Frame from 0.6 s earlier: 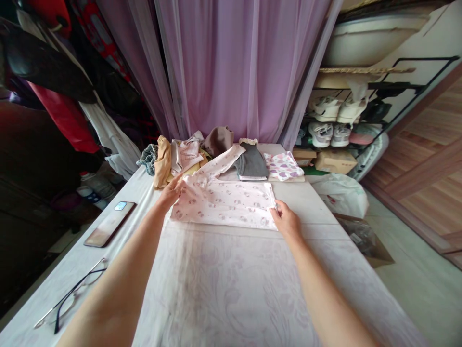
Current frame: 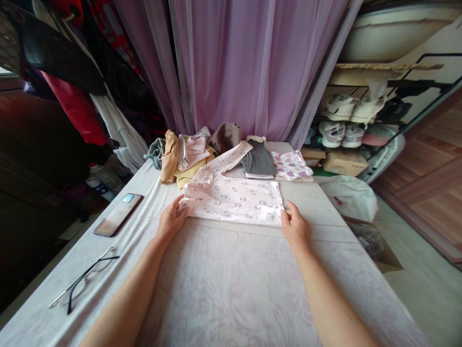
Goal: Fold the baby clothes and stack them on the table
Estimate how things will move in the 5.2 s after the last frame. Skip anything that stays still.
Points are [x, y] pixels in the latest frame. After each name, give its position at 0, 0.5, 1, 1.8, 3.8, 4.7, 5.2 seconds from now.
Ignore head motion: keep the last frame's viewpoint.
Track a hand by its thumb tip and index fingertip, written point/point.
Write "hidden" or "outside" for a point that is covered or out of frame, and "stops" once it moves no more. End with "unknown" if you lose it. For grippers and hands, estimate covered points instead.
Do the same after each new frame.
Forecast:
left hand: [189, 207]/[184, 196] [184, 210]/[182, 201] [187, 220]/[185, 209] [185, 218]/[182, 204] [199, 176]/[208, 166] [203, 171]/[215, 165] [205, 199]/[212, 194]
right hand: [283, 212]/[285, 203] [287, 215]/[289, 206] [287, 223]/[289, 212] [290, 229]/[287, 216] [288, 225]/[285, 220] stops

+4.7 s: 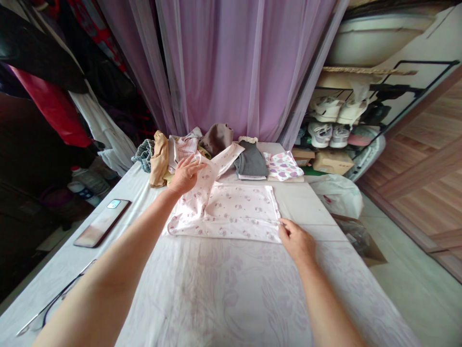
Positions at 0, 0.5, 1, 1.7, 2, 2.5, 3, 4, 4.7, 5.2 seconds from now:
left hand: [195, 174]/[208, 168] [198, 203]/[204, 197] [198, 216]/[204, 210] [203, 228]/[210, 217] [202, 226]/[203, 208] [207, 225]/[201, 207] [207, 226]/[207, 210] stops
right hand: [281, 226]/[278, 220] [282, 225]/[280, 219] [219, 182]/[212, 179] [206, 167]/[207, 167] [206, 163]/[208, 160] [216, 171]/[222, 174] [215, 173]/[218, 174] [210, 212]/[211, 218] [211, 209]/[211, 215] [207, 208]/[208, 208]

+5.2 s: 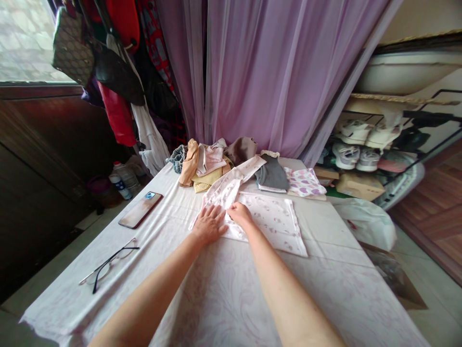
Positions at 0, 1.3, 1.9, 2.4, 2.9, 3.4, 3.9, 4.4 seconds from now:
left hand: [227, 226]/[225, 212] [240, 240]/[239, 224] [242, 242]/[240, 224] [241, 241]/[242, 224] [241, 242]/[242, 225] [240, 242]/[242, 224] [238, 239]/[232, 220] [239, 242]/[236, 222]
right hand: [228, 210]/[228, 211] [270, 234]/[265, 231] [297, 236]/[296, 232] [294, 231]/[298, 223] [294, 234]/[296, 224] [297, 231]/[303, 223] [301, 236]/[308, 227] [305, 235]/[306, 226]

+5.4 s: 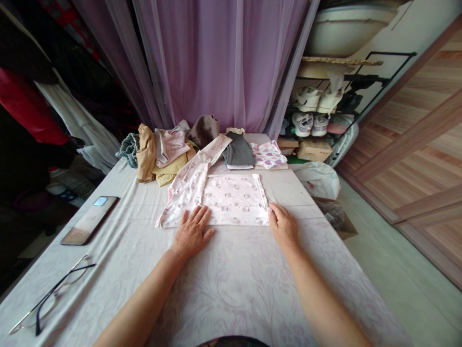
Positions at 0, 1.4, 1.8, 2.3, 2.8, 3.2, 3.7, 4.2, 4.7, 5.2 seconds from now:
left hand: [212, 229]/[212, 211] [251, 237]/[258, 233] [234, 229]/[237, 228] [238, 221]/[235, 221] [235, 207]/[229, 212] [234, 208]/[230, 205] [249, 226]/[251, 212] [253, 229]/[251, 211] [261, 229]/[257, 210] [256, 222]/[259, 211]
right hand: [269, 213]/[266, 204] [269, 230]/[259, 227] [270, 233]/[261, 229] [270, 225]/[264, 227] [266, 207]/[270, 216] [265, 208]/[270, 206] [270, 206]/[269, 205] [258, 218]/[256, 206] [259, 217]/[258, 205] [271, 213]/[265, 204]

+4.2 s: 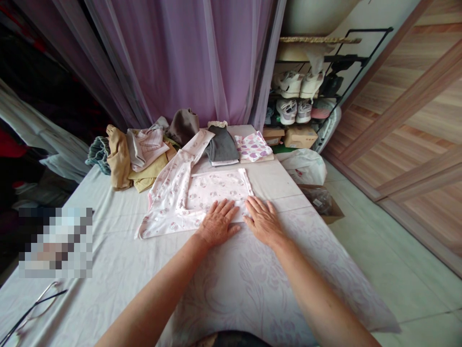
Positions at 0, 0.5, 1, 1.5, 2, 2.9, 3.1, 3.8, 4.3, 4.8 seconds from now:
left hand: [241, 228]/[238, 209] [248, 226]/[244, 207] [243, 220]/[246, 207] [235, 223]/[235, 207] [213, 233]/[213, 216] [140, 233]/[142, 227] [146, 228]/[146, 221] [162, 220]/[160, 218] [165, 219]/[163, 216] [136, 221]/[143, 227]
right hand: [246, 215]/[243, 202] [247, 214]/[245, 201] [258, 209]/[252, 199] [256, 211]/[251, 202] [239, 221]/[237, 207] stops

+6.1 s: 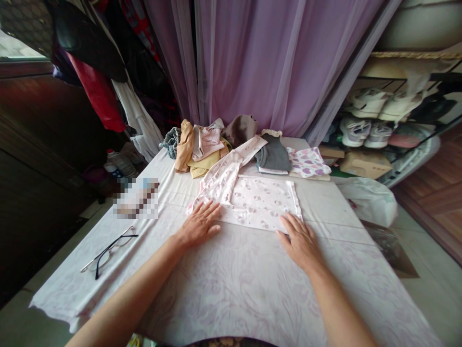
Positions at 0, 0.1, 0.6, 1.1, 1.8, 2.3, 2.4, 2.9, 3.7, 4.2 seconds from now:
left hand: [220, 226]/[222, 209] [223, 230]/[224, 211] [243, 229]/[242, 210] [244, 230]/[242, 209] [236, 231]/[238, 210] [229, 230]/[230, 210] [229, 230]/[231, 210] [229, 229]/[231, 210] [224, 223]/[224, 205] [221, 220]/[218, 202]
right hand: [280, 230]/[279, 217] [280, 230]/[279, 217] [267, 230]/[265, 215] [267, 229]/[266, 214] [284, 235]/[281, 220] [282, 234]/[281, 220] [277, 233]/[276, 218] [269, 236]/[265, 220] stops

